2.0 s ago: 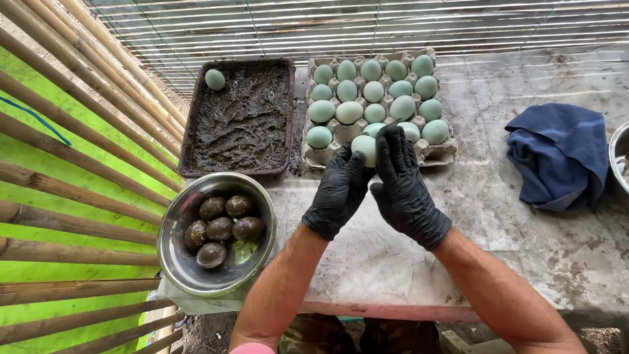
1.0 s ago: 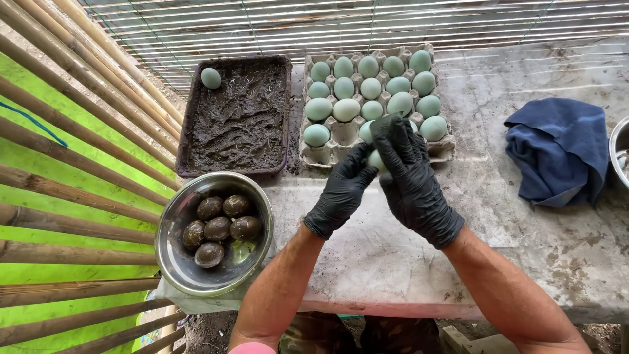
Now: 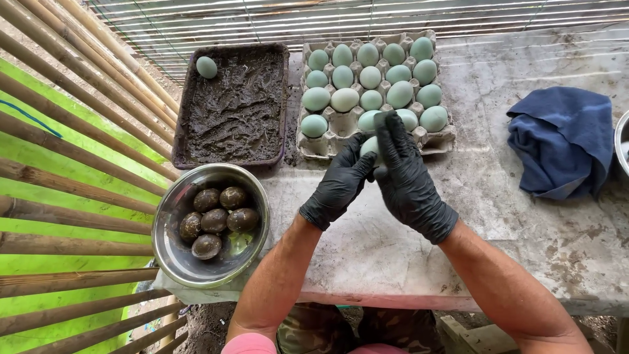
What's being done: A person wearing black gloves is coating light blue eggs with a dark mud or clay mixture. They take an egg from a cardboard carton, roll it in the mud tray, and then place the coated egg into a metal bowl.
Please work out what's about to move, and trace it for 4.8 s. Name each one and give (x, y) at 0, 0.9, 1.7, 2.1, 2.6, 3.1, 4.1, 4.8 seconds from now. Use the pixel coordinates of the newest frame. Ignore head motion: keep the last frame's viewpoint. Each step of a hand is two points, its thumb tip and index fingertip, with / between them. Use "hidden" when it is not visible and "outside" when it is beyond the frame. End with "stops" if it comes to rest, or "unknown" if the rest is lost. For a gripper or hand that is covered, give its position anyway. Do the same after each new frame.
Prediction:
light blue egg: (371, 149) (366, 136) (353, 144) (354, 144) (360, 156) (363, 170) hidden hidden
small dark green scouring pad: (384, 119) (366, 141) (362, 145) (360, 150) (371, 134) (358, 138) (353, 146) (351, 151)
left hand: (376, 149)/(377, 131) (361, 138)/(366, 124) (337, 144)/(353, 123) (343, 164)/(354, 124) (372, 165)/(357, 137) (355, 138)/(362, 138) (375, 155)/(376, 153) (343, 134)/(367, 142)
right hand: (367, 172)/(371, 126) (351, 194)/(348, 154) (352, 194)/(348, 156) (349, 199)/(348, 160) (356, 183)/(357, 141) (359, 185)/(350, 142) (349, 193)/(343, 153) (341, 205)/(340, 158)

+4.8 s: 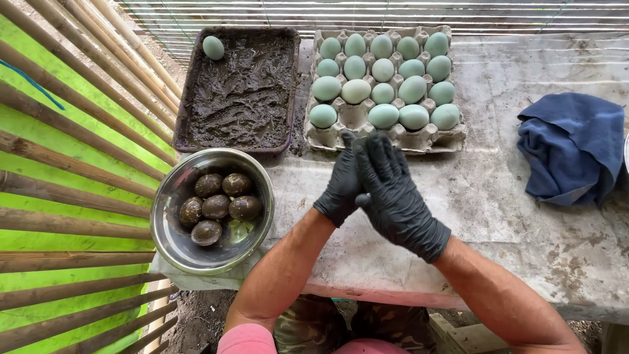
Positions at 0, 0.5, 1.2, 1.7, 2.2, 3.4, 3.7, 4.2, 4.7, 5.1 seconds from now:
light blue egg: hidden (359, 142) (361, 140) (364, 147) (374, 155) (370, 162) (373, 161) (356, 162) (356, 157) (350, 159)
small dark green scouring pad: (363, 144) (376, 140) (366, 145) (386, 126) (381, 120) (363, 142) (366, 141) (358, 144) (363, 156) (363, 152)
left hand: (352, 127)/(375, 136) (344, 123)/(373, 134) (349, 115)/(383, 131) (347, 117)/(382, 134) (350, 127)/(381, 142) (361, 126)/(362, 129) (361, 137)/(361, 133) (340, 140)/(359, 146) (342, 138)/(364, 151) (338, 136)/(360, 144)
right hand: (350, 198)/(351, 150) (357, 192)/(362, 147) (354, 202)/(353, 157) (368, 183)/(374, 132) (367, 179)/(369, 126) (370, 180)/(358, 145) (379, 178)/(364, 144) (363, 193)/(350, 158) (360, 206)/(352, 169) (355, 200)/(351, 160)

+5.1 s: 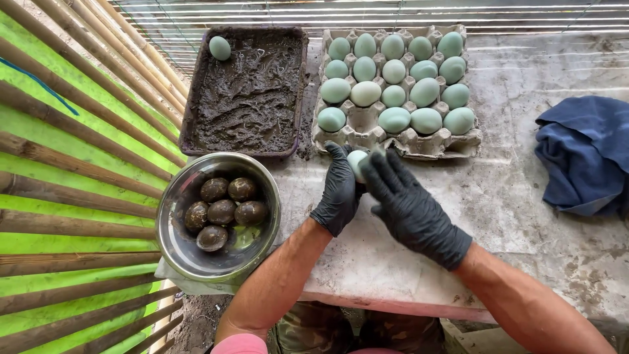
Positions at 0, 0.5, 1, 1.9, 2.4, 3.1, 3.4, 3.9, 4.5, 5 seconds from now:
light blue egg: (358, 164) (365, 162) (368, 157) (371, 169) (376, 182) (368, 160) (373, 151) (374, 146) (384, 168) (382, 158)
small dark green scouring pad: (371, 159) (378, 152) (373, 166) (385, 156) (384, 149) (377, 162) (387, 151) (390, 153) (395, 147) (400, 144)
left hand: (345, 140)/(368, 149) (358, 148)/(373, 151) (361, 162)/(373, 144) (364, 147)/(386, 151) (358, 147)/(388, 161) (355, 142)/(383, 151) (377, 152)/(376, 142) (373, 148)/(371, 131) (395, 174)/(397, 141) (379, 151)/(385, 141)
right hand: (362, 208)/(359, 168) (365, 202)/(363, 159) (360, 222)/(358, 181) (369, 204)/(373, 160) (369, 204)/(372, 157) (373, 210)/(364, 173) (385, 196)/(379, 158) (378, 200)/(374, 165) (387, 200)/(385, 162) (385, 189)/(386, 151)

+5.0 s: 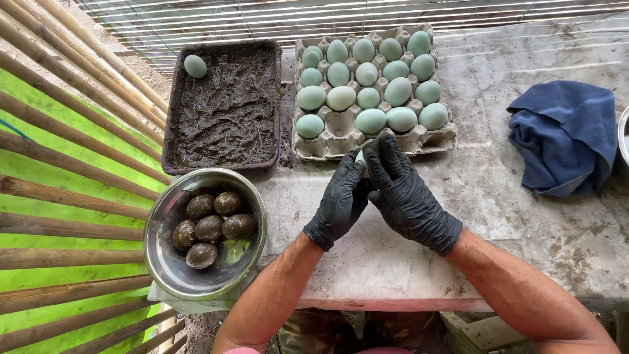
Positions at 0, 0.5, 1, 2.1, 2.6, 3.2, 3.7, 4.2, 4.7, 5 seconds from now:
light blue egg: (362, 160) (355, 166) (348, 171) (352, 178) (354, 169) (356, 158) (365, 166) (357, 153) (362, 156) (350, 166)
small dark green scouring pad: (376, 146) (361, 157) (364, 161) (369, 155) (368, 152) (378, 146) (382, 143) (374, 153) (378, 150) (372, 153)
left hand: (358, 153)/(363, 143) (350, 158)/(362, 153) (341, 151)/(355, 153) (343, 152)/(356, 165) (356, 157)/(367, 159) (355, 155)/(361, 141) (382, 176)/(367, 148) (364, 160)/(351, 137) (352, 153)/(360, 141) (345, 152)/(357, 151)
right hand: (366, 191)/(363, 153) (349, 210)/(344, 173) (352, 208)/(347, 172) (354, 210)/(355, 165) (349, 213)/(345, 168) (361, 199)/(362, 154) (365, 201)/(362, 151) (364, 212)/(356, 166) (365, 206)/(365, 155) (360, 225)/(357, 177)

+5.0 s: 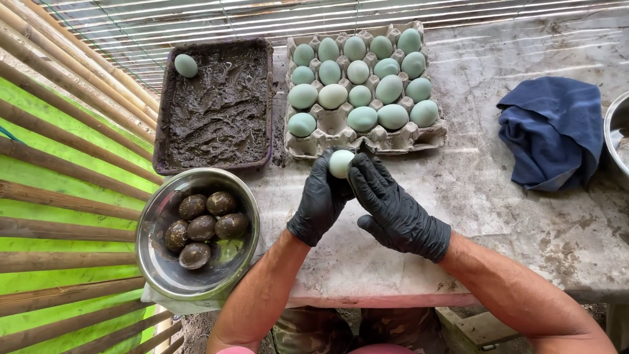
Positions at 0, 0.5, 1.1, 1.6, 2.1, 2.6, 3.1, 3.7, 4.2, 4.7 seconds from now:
light blue egg: (342, 164) (348, 174) (344, 170) (340, 167) (349, 177) hidden hidden hidden (350, 163) (367, 184)
small dark green scouring pad: (363, 150) (361, 153) (343, 160) (353, 159) (357, 151) (355, 153) (354, 156) (354, 162) (354, 162) (359, 154)
left hand: (337, 151)/(349, 149) (331, 147)/(347, 150) (342, 157)/(359, 163) (336, 156)/(353, 165) (340, 158)/(356, 170) (340, 154)/(355, 178) (349, 159)/(359, 179) (346, 151)/(353, 167) (351, 160)/(354, 170) (364, 161)/(373, 181)
right hand: (352, 223)/(348, 175) (366, 218)/(351, 171) (340, 216)/(327, 179) (346, 213)/(335, 179) (350, 199)/(343, 163) (350, 198)/(342, 163) (347, 212)/(340, 165) (351, 216)/(341, 176) (352, 216)/(340, 178) (359, 208)/(349, 164)

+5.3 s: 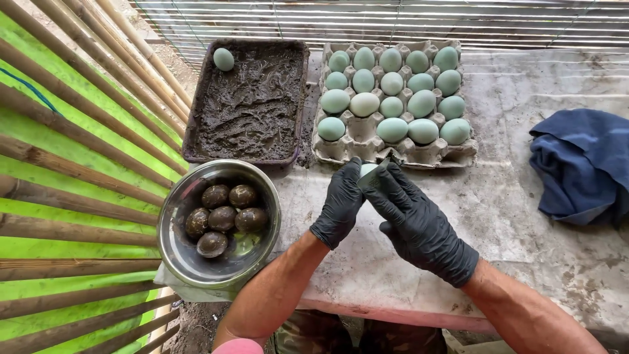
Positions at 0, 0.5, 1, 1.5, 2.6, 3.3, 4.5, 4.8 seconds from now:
light blue egg: (369, 173) (378, 184) (369, 174) (369, 174) (372, 180) (360, 177) (373, 191) hidden
small dark green scouring pad: (377, 173) (393, 158) (381, 177) (386, 171) (397, 155) (377, 178) (382, 168) (376, 176)
left hand: (374, 166)/(383, 173) (372, 168)/(377, 166) (367, 161)/(379, 164) (378, 173)/(372, 159) (367, 168)/(379, 168) (367, 170)/(366, 169) (389, 191)/(386, 175) (391, 181)/(392, 170)
right hand: (375, 225)/(363, 190) (384, 207)/(380, 169) (364, 221)/(362, 184) (369, 213)/(366, 177) (379, 202)/(384, 163) (362, 233)/(361, 191) (393, 217)/(381, 174) (378, 228)/(366, 185)

